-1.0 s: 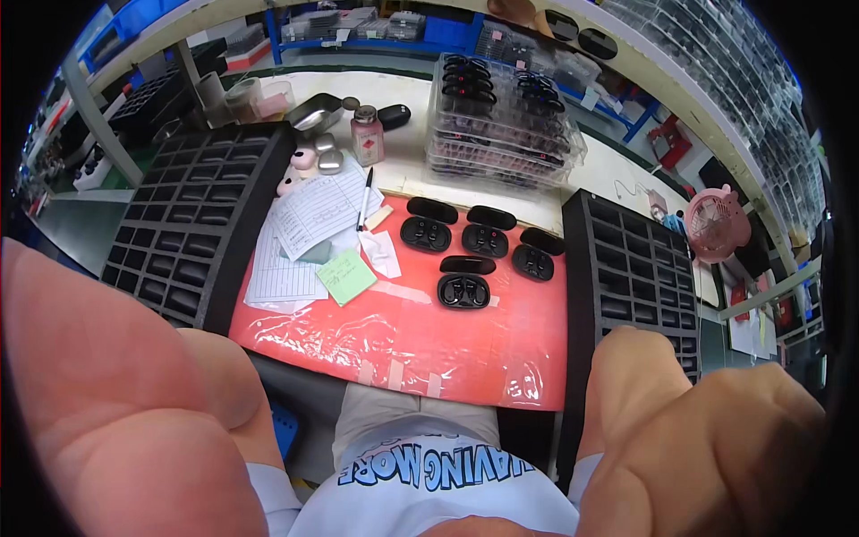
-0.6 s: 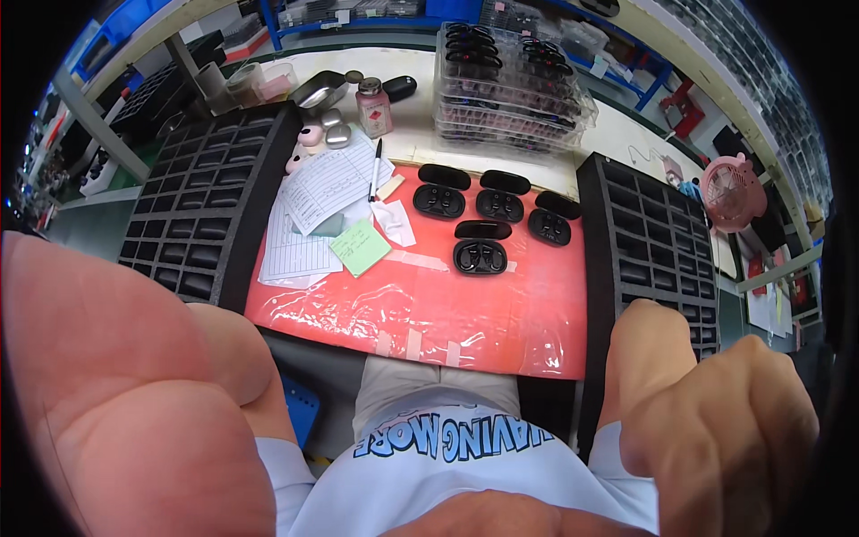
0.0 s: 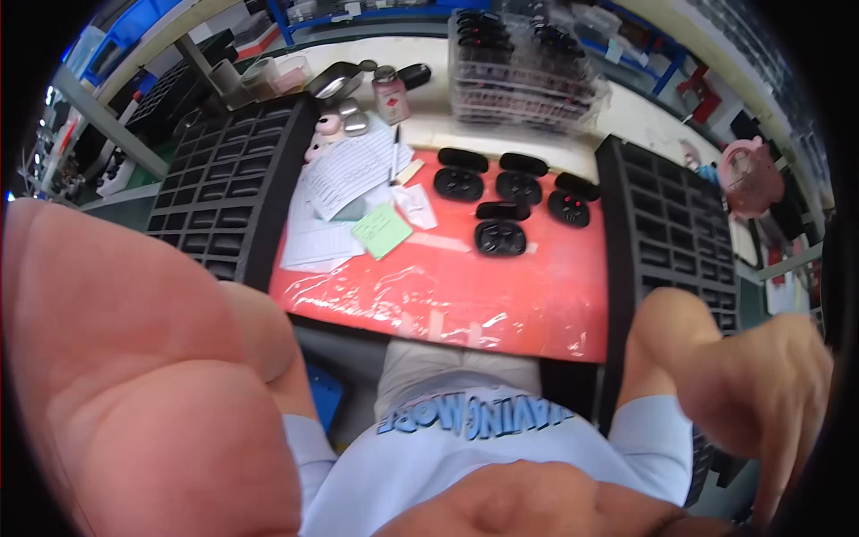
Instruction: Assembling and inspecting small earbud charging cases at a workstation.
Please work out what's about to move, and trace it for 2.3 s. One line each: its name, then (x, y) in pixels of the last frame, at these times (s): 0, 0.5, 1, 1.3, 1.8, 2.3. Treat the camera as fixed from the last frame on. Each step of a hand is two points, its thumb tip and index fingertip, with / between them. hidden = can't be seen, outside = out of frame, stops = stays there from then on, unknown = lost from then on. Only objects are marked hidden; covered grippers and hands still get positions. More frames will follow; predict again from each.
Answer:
right hand: (798, 377)/(784, 356) (705, 214)/(659, 243) (542, 86)/(537, 64) (518, 44)/(509, 23) (514, 20)/(519, 22) (548, 209)/(543, 215)

